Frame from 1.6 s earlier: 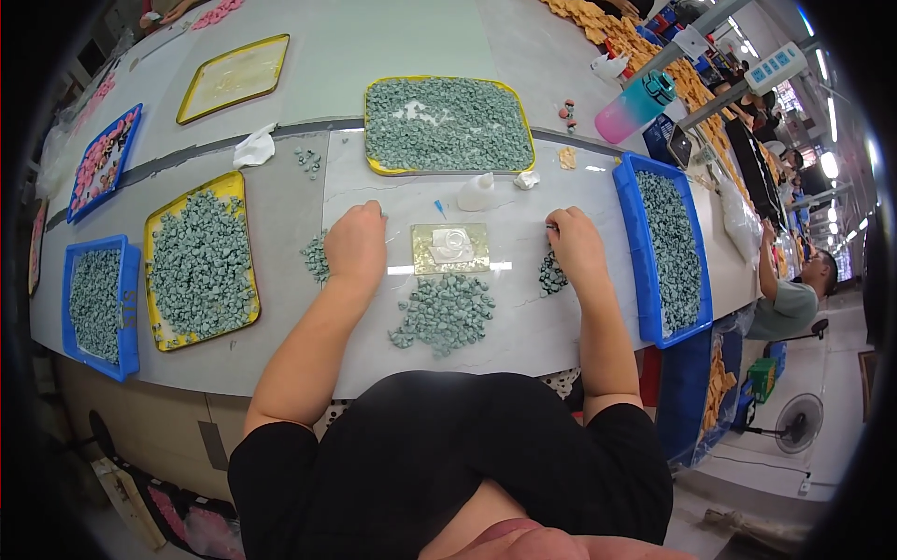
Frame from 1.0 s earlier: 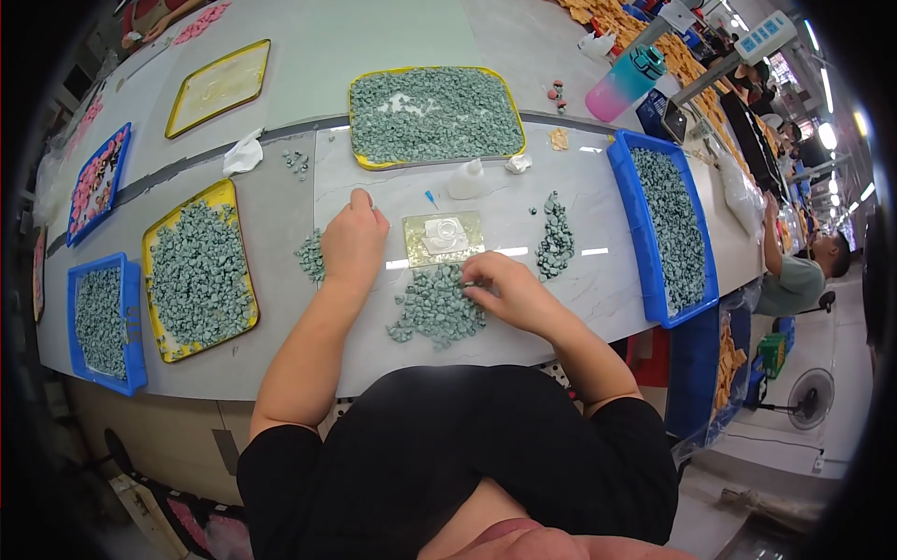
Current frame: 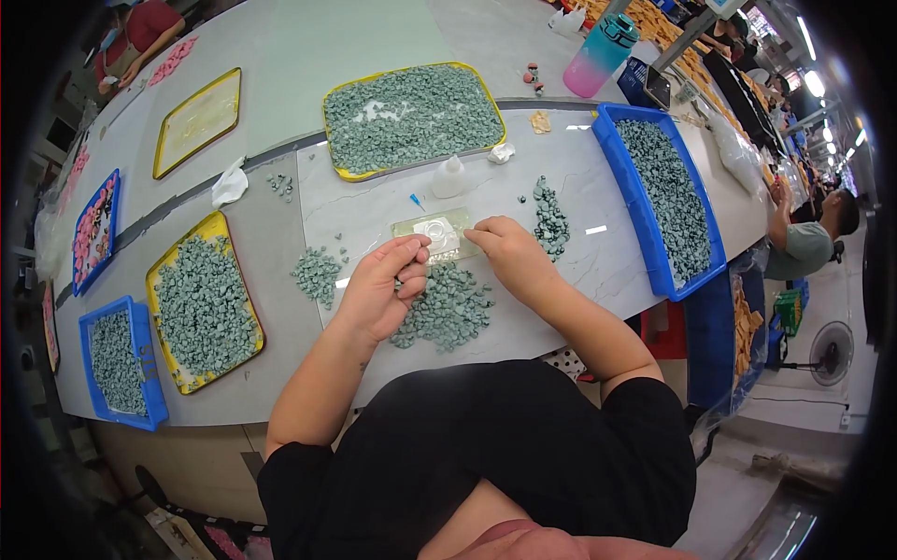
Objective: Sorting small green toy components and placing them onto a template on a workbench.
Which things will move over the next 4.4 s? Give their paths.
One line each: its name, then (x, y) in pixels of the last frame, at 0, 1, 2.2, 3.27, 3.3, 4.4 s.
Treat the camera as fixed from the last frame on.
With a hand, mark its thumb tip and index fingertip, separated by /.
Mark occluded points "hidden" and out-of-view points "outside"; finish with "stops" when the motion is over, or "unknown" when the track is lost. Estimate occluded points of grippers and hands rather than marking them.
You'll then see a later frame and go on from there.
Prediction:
small green toy piece: (464, 234) (432, 235) (405, 260) (408, 276) (408, 276) hidden
handful of small green toy parts: (399, 283) (390, 284) hidden (381, 286) (381, 287) (391, 301)
left hand: (415, 246)/(428, 241) (397, 244)/(410, 239) (391, 256)/(393, 280) (398, 280)/(404, 290) (399, 281)/(403, 291) (402, 276)/(410, 277)
right hand: (487, 248)/(472, 233) (454, 255)/(440, 235) (418, 273)/(414, 263) (424, 289)/(416, 281) (424, 289)/(416, 280) (502, 214)/(497, 205)

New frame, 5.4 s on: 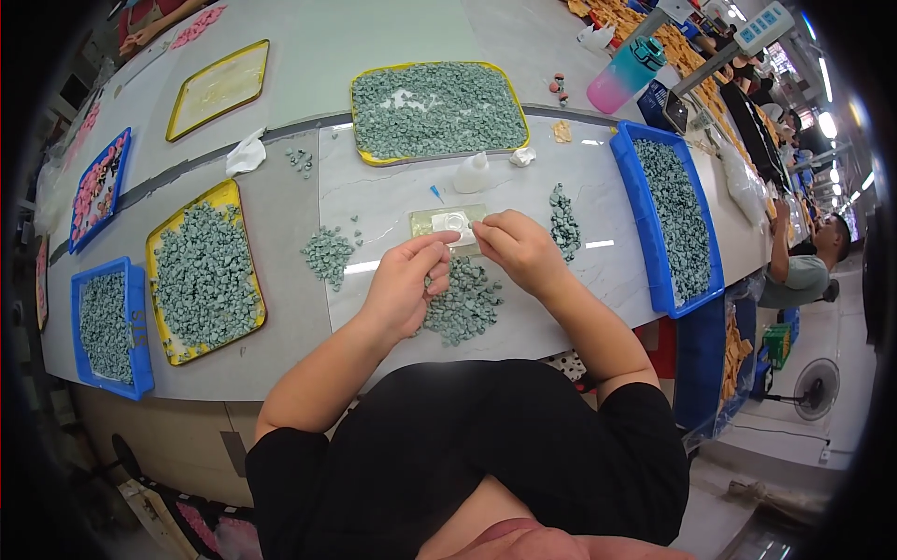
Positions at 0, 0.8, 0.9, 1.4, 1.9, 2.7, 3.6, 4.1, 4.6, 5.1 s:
small green toy piece: (472, 225) (457, 224) (451, 227) (457, 224) (449, 235) (413, 257) hidden hidden hidden hidden
small green toy piece: hidden hidden hidden hidden hidden hidden hidden (534, 204) (488, 221) (463, 246)
handful of small green toy parts: (428, 280) (408, 271) (406, 271) (402, 280) hidden hidden hidden hidden (415, 259) (414, 261)
left hand: (442, 243)/(455, 245) (417, 234)/(427, 226) (415, 233)/(427, 224) (404, 234)/(415, 238) (407, 230)/(411, 264) (409, 238)/(406, 279) (432, 258)/(421, 289) (411, 248)/(426, 249) (441, 247)/(451, 250) (439, 251)/(459, 261)
right hand: (483, 241)/(479, 226) (469, 236)/(467, 222) (468, 240)/(461, 227) (467, 234)/(467, 226) (461, 236)/(460, 243) (430, 279)/(428, 259) (476, 251)/(465, 240) (543, 207)/(537, 203) (501, 232)/(493, 220) (465, 254)/(458, 241)

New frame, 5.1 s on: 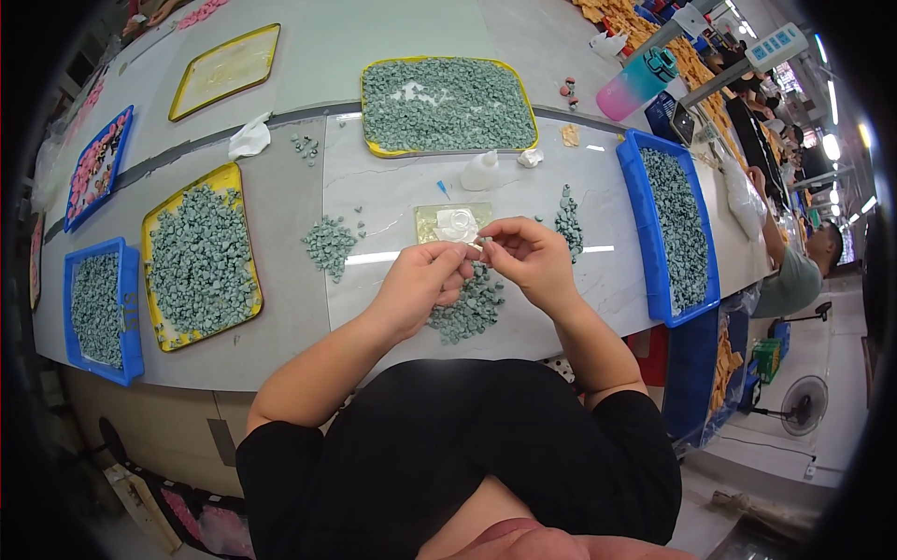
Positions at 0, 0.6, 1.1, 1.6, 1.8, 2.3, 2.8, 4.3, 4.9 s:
small green toy piece: (485, 242) (469, 247) (468, 225) (464, 224) (462, 225) (469, 222) (463, 236) (448, 253) hidden
handful of small green toy parts: (433, 255) (432, 257) (412, 251) (405, 248) (401, 247) hidden hidden hidden hidden
left hand: (460, 246)/(479, 258) (461, 246)/(470, 251) (440, 240)/(445, 232) (437, 237)/(441, 226) (430, 231)/(433, 224) (423, 229)/(428, 247) (434, 239)/(445, 259) (440, 253)/(438, 273) (435, 246)/(450, 247)
right hand: (486, 250)/(480, 237) (482, 258)/(479, 246) (484, 245)/(474, 230) (479, 244)/(469, 228) (478, 243)/(468, 228) (478, 235)/(476, 228) (472, 244)/(470, 245) (463, 269)/(458, 254) (537, 220)/(531, 209)

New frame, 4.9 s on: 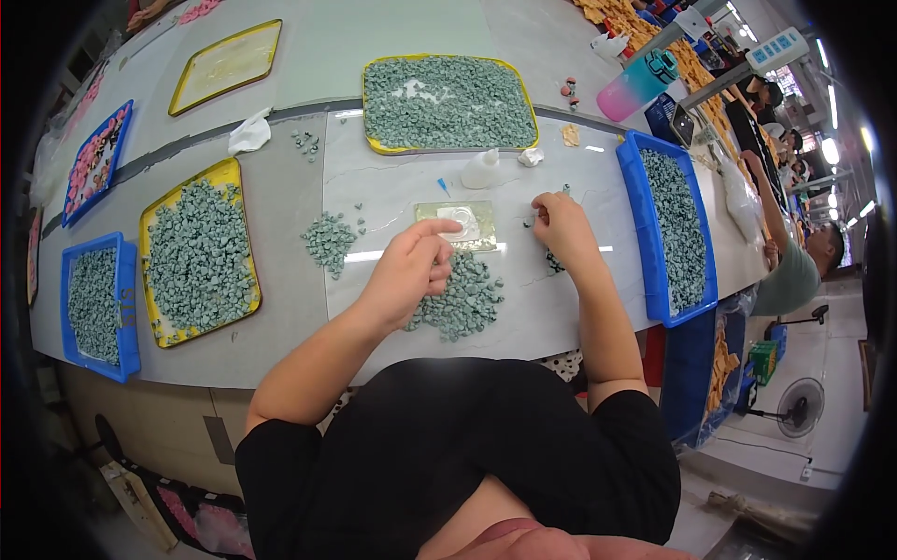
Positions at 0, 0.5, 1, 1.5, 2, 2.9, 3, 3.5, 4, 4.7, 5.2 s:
small green toy piece: (537, 213) (460, 235) (465, 240) (459, 225) (461, 225) (450, 236) (445, 239) (429, 251) hidden hidden hidden
small green toy piece: (526, 224) (526, 224) (526, 224) (526, 224) (526, 224) (526, 224) (526, 224) (526, 224) (507, 228) (474, 236) (461, 242)
left hand: (442, 239)/(457, 241) (452, 235)/(463, 251) (449, 245)/(461, 250) (425, 234)/(435, 232) (425, 230)/(428, 229) (424, 228)/(429, 256) (425, 230)/(430, 258) (426, 237)/(430, 262) (449, 258)/(439, 282) (444, 250)/(456, 251) (455, 242)/(459, 245)
right hand: (541, 217)/(535, 206) (469, 245)/(467, 229) (476, 257)/(472, 236) (478, 244)/(467, 224) (475, 235)/(473, 221) (462, 242)/(458, 239) (457, 246)/(455, 238) (443, 264)/(441, 253) (493, 223)/(488, 210) (485, 239)/(473, 224) (476, 251)/(470, 242)

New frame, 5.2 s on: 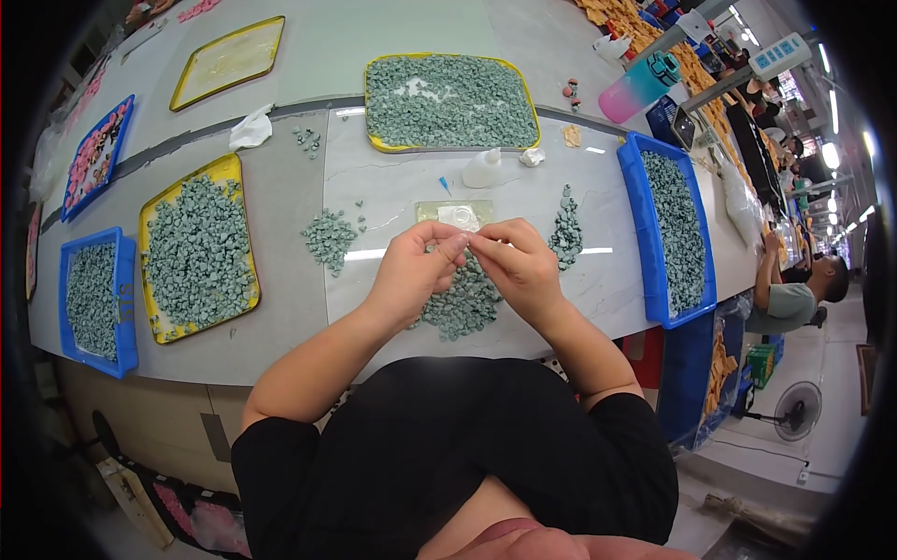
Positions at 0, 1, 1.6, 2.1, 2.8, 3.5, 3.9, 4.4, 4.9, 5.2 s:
small green toy piece: (467, 238) (465, 220) (473, 223) (471, 224) (460, 235) (451, 246) (444, 249) (451, 255) (478, 258) hidden
handful of small green toy parts: hidden (423, 253) (426, 269) (429, 267) (422, 262) (416, 257) (416, 261) (416, 267) (436, 265) hidden
left hand: (461, 238)/(465, 241) (425, 224)/(437, 231) (441, 226)/(447, 231) (436, 221)/(448, 234) (439, 224)/(444, 245) (440, 234)/(444, 255) (435, 237)/(440, 261) (443, 251)/(441, 267) (465, 250)/(464, 269) (457, 232)/(464, 258)
right hand: (482, 248)/(476, 238) (480, 238)/(471, 220) (485, 226)/(475, 227) (483, 232)/(474, 230) (477, 245)/(470, 229) (463, 264)/(461, 247) (458, 266)/(457, 254) (464, 268)/(458, 257) (487, 268)/(481, 247) (498, 266)/(490, 250)

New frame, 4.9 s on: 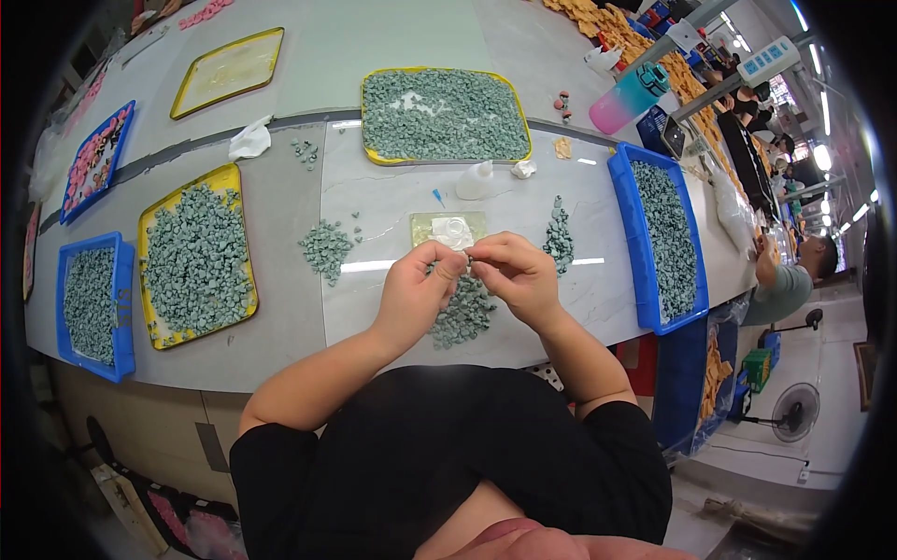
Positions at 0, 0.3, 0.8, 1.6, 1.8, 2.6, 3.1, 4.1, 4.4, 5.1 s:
left hand: (455, 253)/(455, 271) (448, 237)/(455, 261) (398, 201)/(408, 227) (289, 241)/(295, 268) (285, 271)/(291, 297) (184, 405)/(189, 404) (245, 499)/(251, 504) (186, 456)/(199, 462) (279, 549)/(291, 538) (301, 551)/(312, 546)
right hand: (476, 270)/(470, 250) (487, 269)/(479, 253) (496, 294)/(472, 270) (453, 377)/(443, 336) (465, 398)/(461, 346) (406, 489)/(401, 468) (357, 453)/(360, 436) (420, 433)/(427, 413) (546, 502)/(545, 504) (549, 452)/(553, 436)

